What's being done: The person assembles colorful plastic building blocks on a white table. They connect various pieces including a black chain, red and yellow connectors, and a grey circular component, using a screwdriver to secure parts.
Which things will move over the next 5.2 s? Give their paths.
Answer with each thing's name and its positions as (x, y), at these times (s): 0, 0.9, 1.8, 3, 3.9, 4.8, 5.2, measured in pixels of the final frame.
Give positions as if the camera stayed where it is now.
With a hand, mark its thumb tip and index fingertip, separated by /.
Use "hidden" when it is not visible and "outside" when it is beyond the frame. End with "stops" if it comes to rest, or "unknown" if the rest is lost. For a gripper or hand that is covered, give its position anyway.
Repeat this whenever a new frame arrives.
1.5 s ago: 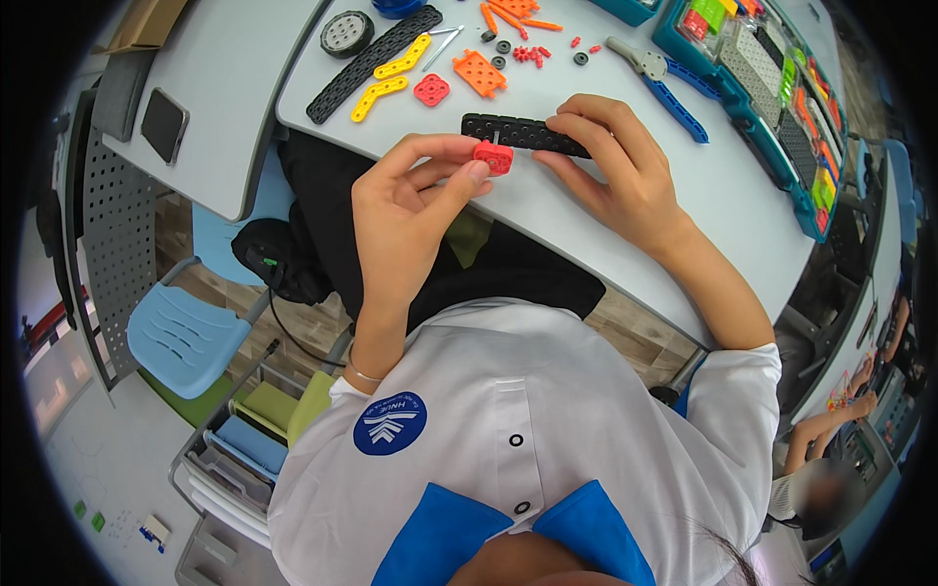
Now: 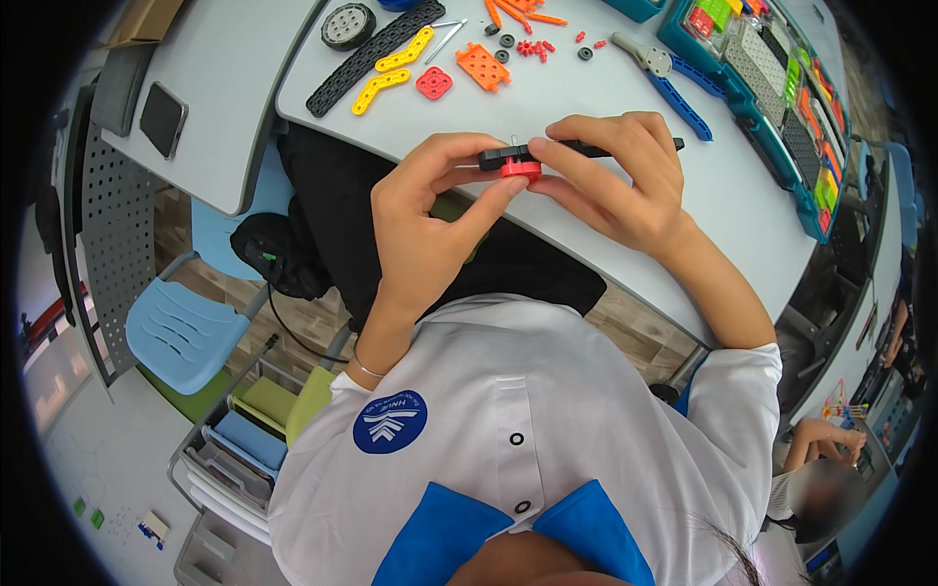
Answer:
long black perforated plate: (579, 149) (568, 135) (564, 125) (554, 126) (600, 132) (575, 162) (569, 167)
red square block with metal axle: (520, 168) (511, 144) (505, 134) (501, 130) hidden (527, 146) (519, 145)
yellow bent beam: (378, 86) (378, 86) (378, 86) (484, 72) (558, 180) (556, 125) (551, 122)
left hand: (516, 181)/(500, 145) (500, 149)/(492, 130) (493, 142)/(486, 120) (481, 110)/(473, 84) (539, 188)/(557, 161) (542, 159)/(533, 128) (543, 164)/(528, 133)
right hand: (541, 186)/(539, 147) (545, 159)/(539, 116) (546, 145)/(542, 107) (546, 145)/(542, 110) (547, 200)/(538, 157) (546, 142)/(558, 136) (541, 138)/(555, 139)

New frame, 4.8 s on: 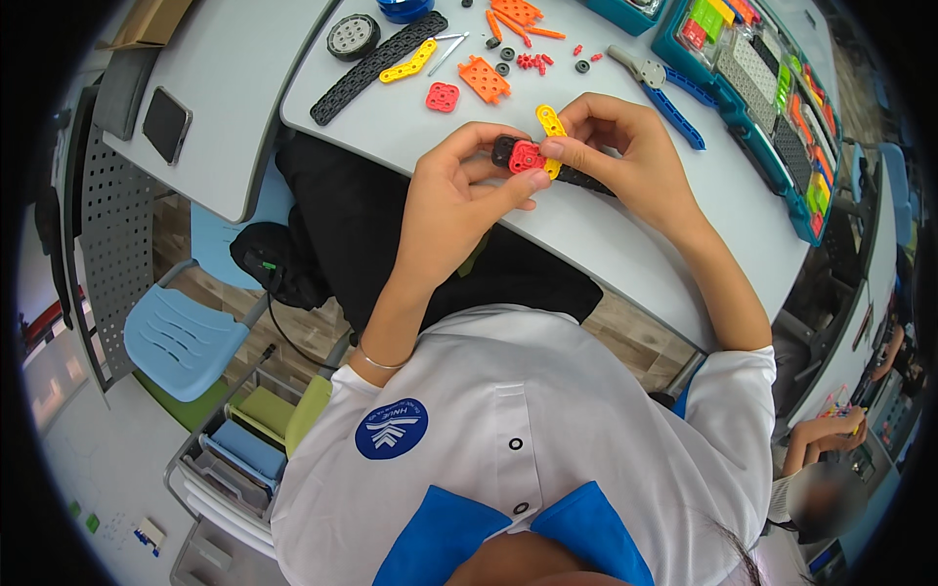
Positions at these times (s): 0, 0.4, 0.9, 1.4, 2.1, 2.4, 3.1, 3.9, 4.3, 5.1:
long black perforated plate: (572, 173) (566, 178) (567, 158) (557, 149) stops
yellow bent beam: (554, 138) (549, 135) (549, 128) (537, 121) (493, 111) (480, 109) (491, 118) (519, 125) (471, 105) (485, 111)
small red connector pin: hidden hidden hidden hidden (533, 57) (530, 59) (513, 135) hidden hidden hidden
small red connector pin: hidden hidden hidden hidden hidden hidden hidden hidden (537, 64) (509, 143)
left hand: (540, 171)/(531, 141) (541, 176)/(527, 146) (539, 168)/(518, 139) (537, 170)/(525, 136) (504, 143)/(497, 127) (488, 135)/(485, 115) (490, 150)/(498, 120) (512, 157)/(506, 116) (476, 138)/(476, 114) (476, 143)/(494, 126)
right hand: (544, 155)/(556, 148) (539, 150)/(553, 151) (561, 127)/(559, 117) (553, 127)/(548, 118) (545, 64)/(544, 52) (541, 68)/(538, 56) (524, 137)/(511, 121) (550, 132)/(516, 83) (544, 78)/(553, 63) (525, 151)/(527, 131)

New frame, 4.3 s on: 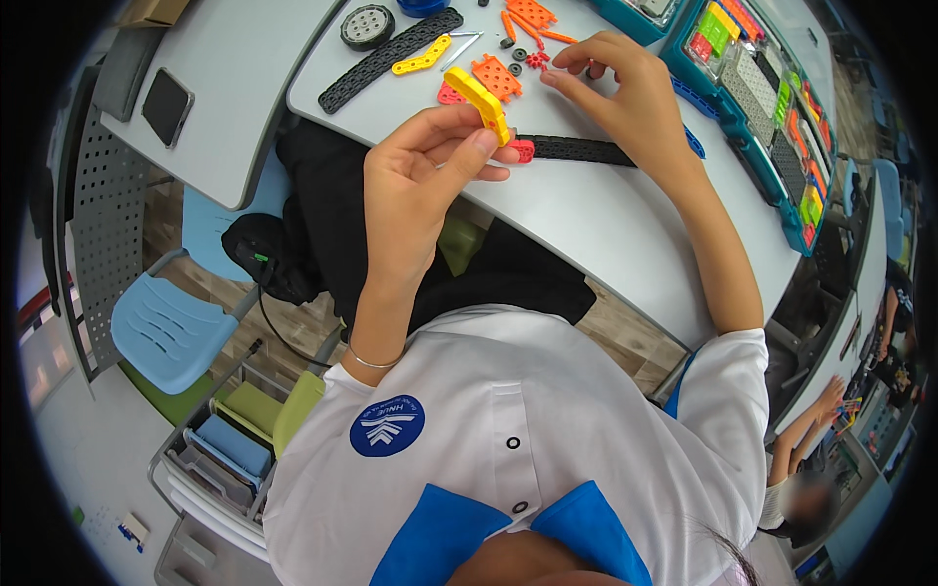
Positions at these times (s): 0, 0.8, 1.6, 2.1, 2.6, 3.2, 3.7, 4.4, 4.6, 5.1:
long black perforated plate: (569, 149) (569, 149) (569, 149) (569, 149) (569, 149) (568, 153) (555, 157) (553, 180) (551, 151) (563, 134)
red square block with metal axle: (522, 149) (522, 149) (522, 149) (522, 149) (522, 149) (525, 152) (525, 150) (522, 158) (501, 143) (513, 143)
yellow bent beam: (482, 101) (496, 108) (504, 115) (504, 124) (573, 124) (566, 140) (569, 137) (564, 140) (533, 122) (531, 125)
small red connector pin: (545, 66) (518, 141) hidden hidden hidden hidden hidden hidden hidden hidden
left hand: (485, 134)/(486, 111) (485, 140)/(502, 124) (486, 140)/(521, 141) (512, 157)/(515, 138) (513, 164)/(495, 113) (518, 154)/(513, 130) (542, 177)/(516, 102) (537, 179)/(515, 108) (525, 164)/(499, 115) (479, 137)/(475, 112)
right hand: (552, 80)/(560, 66) (534, 149)/(536, 131) (533, 153)/(534, 138) (548, 139)/(538, 100) (568, 143)/(569, 120) (571, 147)/(565, 126) (572, 155)/(567, 125) (557, 174)/(552, 131) (555, 172)/(548, 133) (590, 141)/(584, 123)

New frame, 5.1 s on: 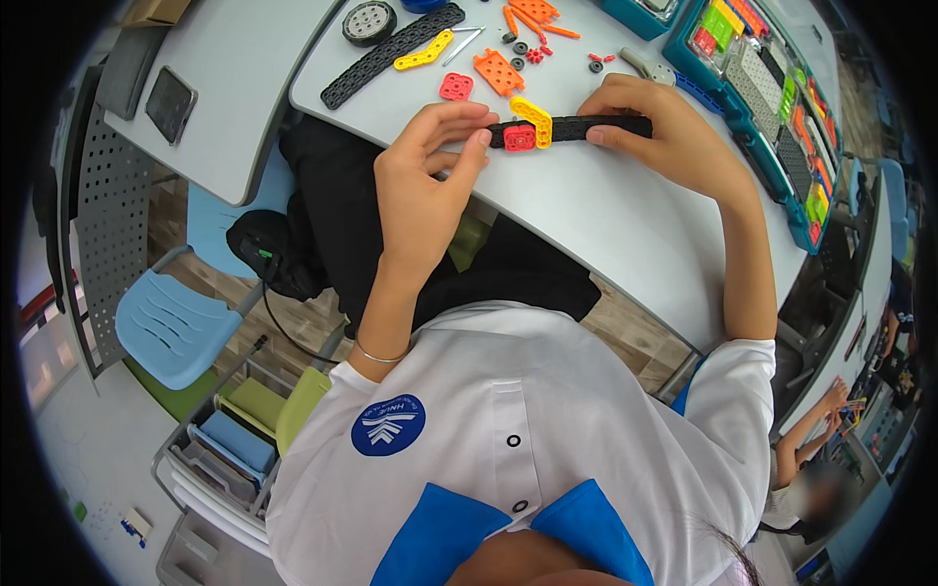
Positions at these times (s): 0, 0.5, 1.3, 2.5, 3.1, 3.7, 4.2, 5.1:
long black perforated plate: (569, 129) (573, 127) (583, 130) (592, 163) (584, 162) (580, 159) (590, 164) (561, 94)
red square block with metal axle: (519, 138) (524, 134) (536, 127) (535, 137) (530, 138) (527, 137) (535, 140) (501, 104)
yellow bent beam: (536, 120) (543, 117) (559, 113) (560, 126) (554, 129) (548, 132) (558, 129) (517, 96)
orange perforated plate: (498, 72) (498, 72) (495, 79) (489, 136) (491, 141) (492, 140) (501, 137) (479, 127)
left hand: (484, 132)/(480, 107) (452, 102)/(441, 75) (503, 103)/(488, 69) (498, 141)/(495, 113) (503, 134)/(499, 115) (508, 129)/(505, 111) (517, 138)/(512, 105) (495, 155)/(481, 85)
right hand: (596, 137)/(590, 119) (598, 136)/(597, 116) (603, 142)/(606, 126) (557, 162)/(583, 143) (554, 161)/(571, 144) (558, 167)/(559, 142) (561, 164)/(566, 146) (607, 114)/(601, 88)

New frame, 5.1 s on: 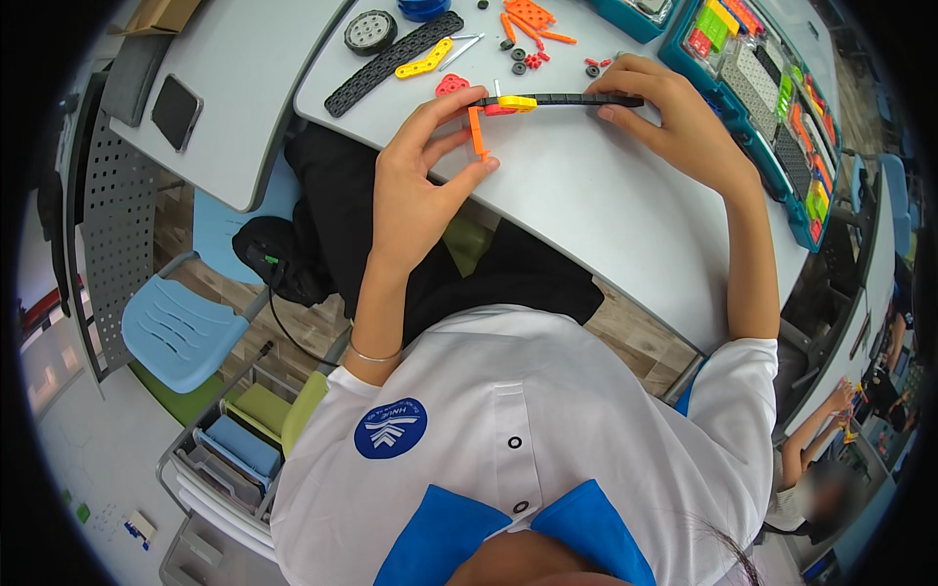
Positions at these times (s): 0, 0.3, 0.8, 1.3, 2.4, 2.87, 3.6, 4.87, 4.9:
long black perforated plate: (557, 100) (556, 112) (539, 127) (541, 136) (553, 127) (555, 132) (559, 132) (571, 211) (570, 209)
red square block with metal axle: (500, 110) (500, 120) (479, 129) (486, 136) (497, 139) (507, 144) (515, 144) (535, 282) (535, 278)
yellow bent beam: (516, 103) (518, 98) (498, 106) (503, 113) (507, 114) (514, 118) (519, 119) (524, 272) (524, 269)
orange perforated plate: (478, 133) (477, 129) (455, 129) (463, 132) (475, 141) (486, 150) (494, 151) (535, 318) (535, 312)
orange perforated plate: (531, 15) (531, 15) (531, 15) (546, 26) (636, 111) (631, 111) (620, 116) (679, 134) (684, 133)
left hand: (495, 161)/(480, 92) (495, 157)/(473, 100) (470, 147)/(457, 108) (486, 160)/(463, 115) (490, 160)/(474, 124) (495, 171)/(479, 130) (499, 170)/(483, 129) (599, 136)/(625, 180) (600, 135)/(627, 180)
right hand: (604, 118)/(598, 92) (605, 110)/(597, 95) (603, 49)/(596, 27) (563, 28)/(553, 9) (640, 103)/(636, 95) (636, 106)/(636, 103) (634, 114)/(631, 105) (638, 136)/(639, 111) (641, 139)/(638, 113)

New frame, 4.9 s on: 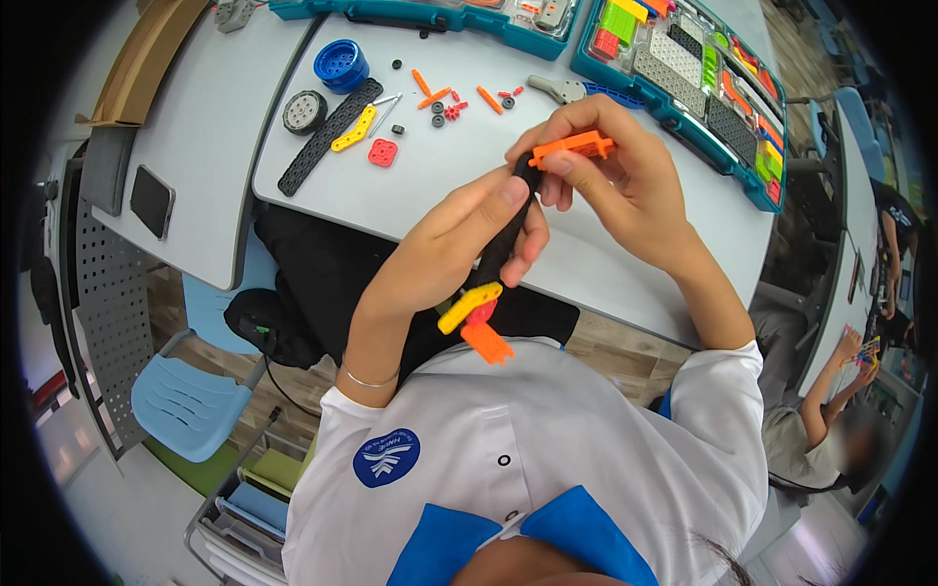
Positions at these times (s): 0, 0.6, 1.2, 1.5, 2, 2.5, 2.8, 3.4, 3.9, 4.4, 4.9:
long black perforated plate: (501, 242) (493, 244) (526, 266) (529, 266) (531, 269) (489, 242) (510, 185) (493, 182) (491, 183) (491, 191) (495, 166)
red square block with metal axle: (481, 311) (483, 316) (508, 346) (511, 344) (526, 359) (455, 320) (457, 227) (440, 190) (434, 187) (434, 204) (442, 172)
yellow bent beam: (469, 305) (472, 313) (498, 342) (501, 341) (506, 339) (444, 296) (460, 195) (452, 167) (448, 168) (447, 179) (450, 158)
orange perforated plate: (487, 341) (494, 343) (520, 370) (524, 367) (535, 399) (451, 355) (442, 246) (419, 186) (413, 181) (414, 213) hidden
orange perforated plate: (573, 148) (558, 173) (579, 203) (583, 201) (579, 158) (558, 175) (587, 138) (573, 161) (569, 165) (569, 184) (572, 176)
grey wheel with black tire: (305, 111) (305, 111) (305, 111) (305, 111) (305, 111) (305, 111) (305, 111) (303, 111) (334, 146) (347, 170) (395, 196)
left hand: (510, 169)/(554, 200) (487, 162)/(523, 219) (513, 183)/(553, 243) (521, 182)/(556, 244) (529, 160)/(553, 221) (477, 131)/(530, 220) (301, 115)/(377, 99) (324, 110)/(283, 91) (278, 150)/(357, 115) (314, 173)/(351, 137) (437, 228)/(379, 142)
right hand: (550, 161)/(544, 136) (538, 180)/(535, 157) (555, 203)/(554, 173) (562, 202)/(555, 174) (556, 177)/(555, 162) (530, 179)/(518, 158) (563, 142)/(557, 132) (539, 168)/(560, 144) (528, 187)/(551, 147) (524, 209)/(559, 166) (523, 190)/(556, 157)

